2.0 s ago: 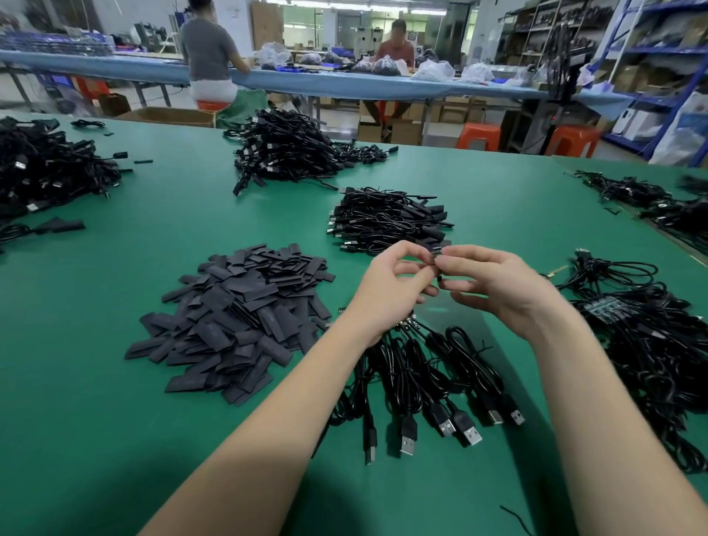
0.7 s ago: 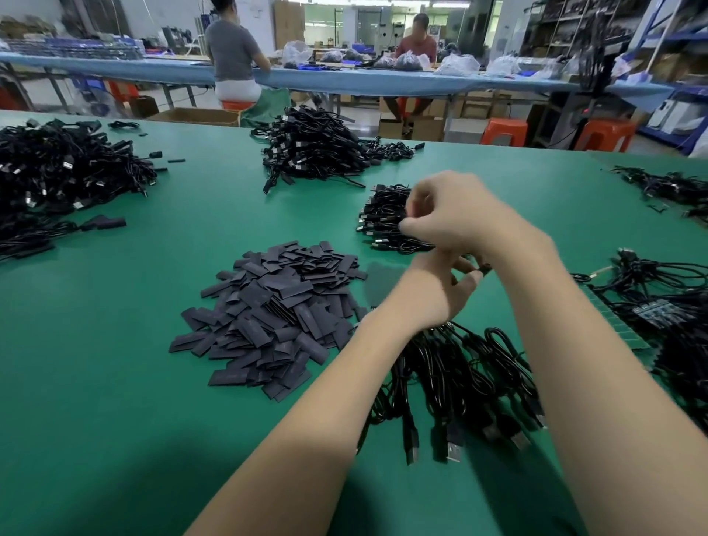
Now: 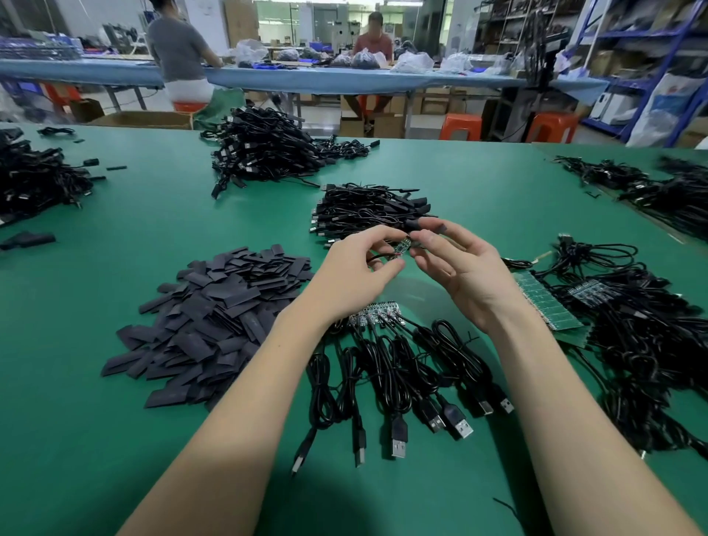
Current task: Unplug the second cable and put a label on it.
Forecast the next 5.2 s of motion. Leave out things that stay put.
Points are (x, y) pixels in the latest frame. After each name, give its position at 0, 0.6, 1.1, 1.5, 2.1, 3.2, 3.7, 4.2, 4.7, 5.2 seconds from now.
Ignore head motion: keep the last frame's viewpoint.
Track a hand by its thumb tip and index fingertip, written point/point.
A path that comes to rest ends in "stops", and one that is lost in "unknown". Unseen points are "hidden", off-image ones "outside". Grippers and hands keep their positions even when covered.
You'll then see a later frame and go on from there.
black coiled USB cable: (378, 261) (382, 261) (381, 269) (379, 269) (378, 269) (357, 304) (355, 307) (360, 304) (363, 302) (367, 301)
flat black label sleeve: (426, 233) (436, 233) (433, 246) (434, 248) (431, 246) (437, 249) (430, 248) (426, 249) (444, 238) (434, 240)
left hand: (404, 258)/(410, 237) (405, 260)/(410, 248) (397, 271)/(402, 254) (397, 273)/(399, 260) (399, 270)/(398, 258) (402, 270)/(402, 263) (404, 266)/(405, 262) (408, 266)/(396, 257) (408, 265)/(396, 257) (410, 263)/(410, 259)
right hand: (418, 239)/(418, 226) (424, 239)/(425, 233) (424, 252)/(419, 244) (425, 257)/(422, 248) (423, 252)/(420, 243) (428, 250)/(425, 247) (424, 248)/(419, 246) (417, 254)/(412, 249) (437, 239)/(432, 234) (427, 240)/(423, 239)

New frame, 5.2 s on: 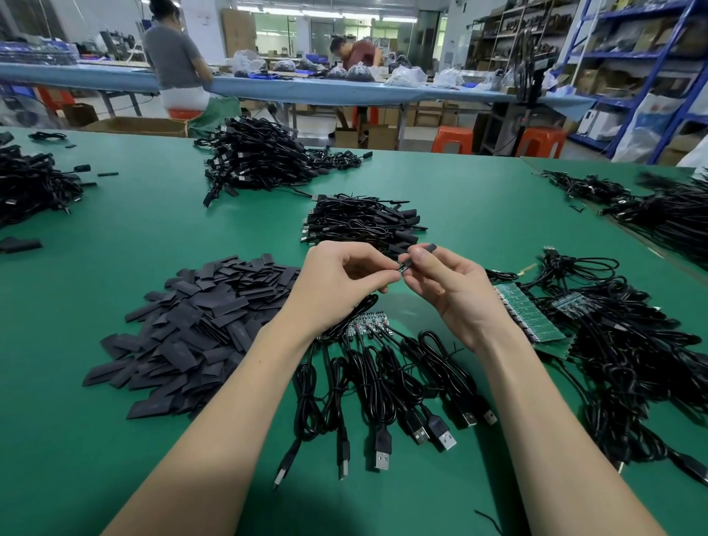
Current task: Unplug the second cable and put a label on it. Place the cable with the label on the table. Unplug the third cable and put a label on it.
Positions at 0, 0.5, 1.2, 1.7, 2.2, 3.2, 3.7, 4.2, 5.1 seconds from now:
black coiled USB cable: (354, 312) (353, 312) (356, 308) (356, 306) (358, 300) (372, 213) (365, 220) stops
black coiled USB cable: (444, 365) (444, 365) (444, 365) (444, 365) (444, 365) (444, 365) (444, 365) (447, 369) (450, 384)
circuit board strip with attached USB cables: (370, 372) (370, 372) (370, 372) (370, 372) (370, 372) (370, 372) (370, 372) (370, 373) (372, 387)
flat black label sleeve: (420, 253) (412, 256) (402, 253) (398, 255) (394, 254) (408, 213) hidden hidden hidden
left hand: (397, 275)/(397, 270) (396, 277)/(388, 267) (392, 272)/(387, 264) (390, 269)/(386, 267) (390, 271)/(387, 256) (360, 211)/(361, 193) (376, 284)/(369, 284) (381, 286)/(376, 295) (383, 305)/(383, 306)
right hand: (414, 253)/(409, 252) (403, 259)/(395, 257) (407, 245)/(407, 230) (400, 246)/(402, 233) (399, 245)/(403, 238) (410, 276)/(411, 275) (384, 305)/(387, 306) (373, 309)/(382, 312) (379, 310)/(388, 311)

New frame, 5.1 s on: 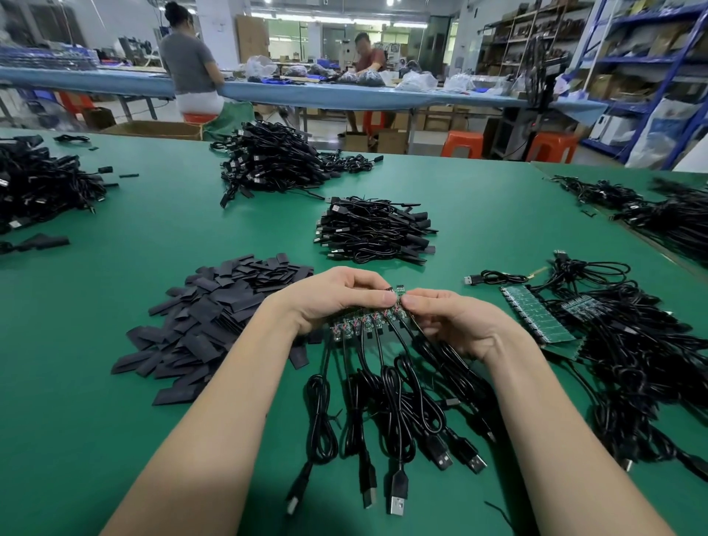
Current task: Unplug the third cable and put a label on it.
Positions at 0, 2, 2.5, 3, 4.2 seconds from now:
black coiled USB cable: (462, 378) hidden (440, 346) stops
black coiled USB cable: (426, 392) hidden hidden (428, 369) (428, 369)
flat black label sleeve: hidden (303, 324) (358, 232) (428, 255) (446, 255)
right hand: (392, 307)/(401, 309) (302, 341)/(310, 311) (347, 241)/(351, 236) (419, 251)/(422, 249) (438, 257)/(438, 252)

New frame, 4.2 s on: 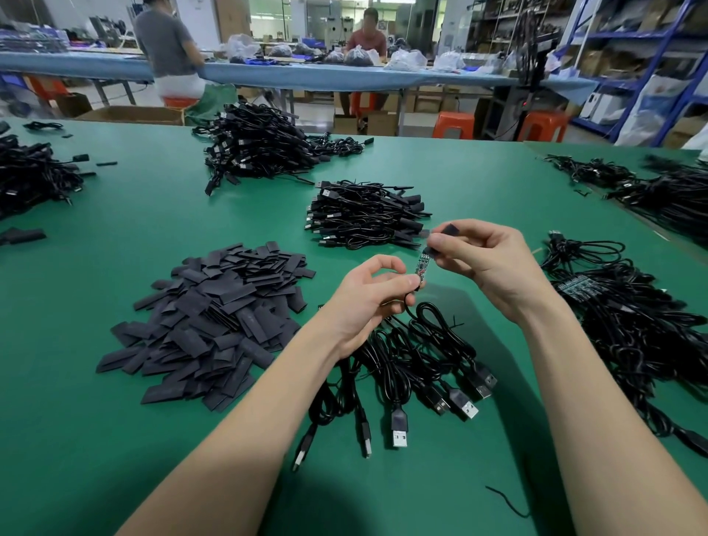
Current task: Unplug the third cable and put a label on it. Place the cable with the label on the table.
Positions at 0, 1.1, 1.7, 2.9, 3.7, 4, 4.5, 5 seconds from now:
black coiled USB cable: (440, 332) (435, 327) (433, 328) (434, 324) (434, 302) (428, 249) (372, 219) (368, 222)
flat black label sleeve: (441, 239) (437, 252) (429, 257) (413, 257) (389, 236) (437, 204) (413, 208) hidden
left hand: (418, 284)/(405, 270) (418, 281)/(413, 272) (419, 283)/(414, 276) (413, 274)/(405, 266) (398, 260)/(388, 257) (390, 254)/(385, 262) (389, 250)/(381, 273) (383, 249)/(379, 277)
right hand: (433, 241)/(432, 236) (434, 254)/(431, 254) (424, 259)/(419, 261) (415, 248)/(416, 231) (413, 286)/(412, 288) (428, 230)/(430, 231) (372, 215)/(379, 216) (384, 242)/(376, 241)

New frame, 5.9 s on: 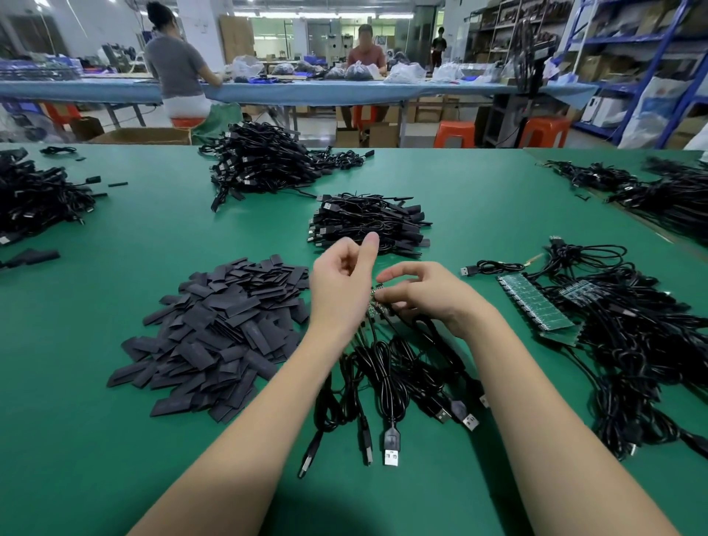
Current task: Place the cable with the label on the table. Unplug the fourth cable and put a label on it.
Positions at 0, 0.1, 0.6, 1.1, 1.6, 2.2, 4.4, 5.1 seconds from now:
black coiled USB cable: (445, 349) (445, 348) (437, 326) (438, 331) (437, 334) (436, 324) (402, 321) (418, 330)
circuit board strip with attached USB cables: (383, 362) (383, 359) (377, 340) (377, 344) (375, 350) (384, 366) stops
flat black label sleeve: hidden hidden hidden hidden hidden hidden (364, 231) (420, 234)
left hand: (369, 233)/(356, 276) (373, 235)/(353, 259) (383, 269)/(376, 262) (383, 279)/(376, 266) (386, 274)/(385, 269) (397, 261)/(394, 261) (377, 276)/(378, 269) (392, 275)/(391, 270)
right hand: (376, 299)/(377, 285) (378, 293)/(381, 281) (384, 269)/(383, 264) (386, 271)/(378, 269) (390, 266)/(391, 275) (389, 262)/(393, 261) (358, 236)/(367, 237) (415, 241)/(413, 232)

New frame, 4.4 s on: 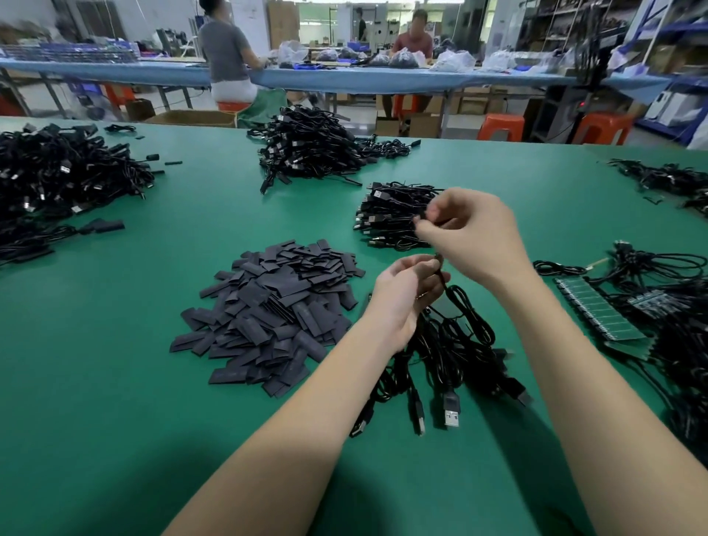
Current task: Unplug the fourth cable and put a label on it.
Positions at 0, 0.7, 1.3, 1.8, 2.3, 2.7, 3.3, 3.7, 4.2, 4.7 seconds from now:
black coiled USB cable: (470, 316) (476, 327) (476, 327) (480, 331) (480, 330) (479, 326) (483, 327) stops
flat black label sleeve: (427, 221) (487, 227) (483, 231) (482, 236) (483, 243) (478, 247) (485, 249) (491, 252) (485, 259) (480, 257)
left hand: (432, 269)/(434, 262) (451, 269)/(449, 264) (453, 271)/(450, 267) (457, 275)/(453, 266) (458, 274)/(453, 263) (462, 277)/(450, 262) (475, 284)/(467, 273) stops
right hand: (419, 225)/(430, 227) (483, 234)/(478, 225) (472, 239)/(477, 227) (480, 241)/(474, 231) (480, 244)/(473, 244) (478, 241)/(473, 241) (479, 250)/(471, 260) (486, 259)/(476, 255) (476, 270)/(467, 267) (483, 255)/(476, 237)

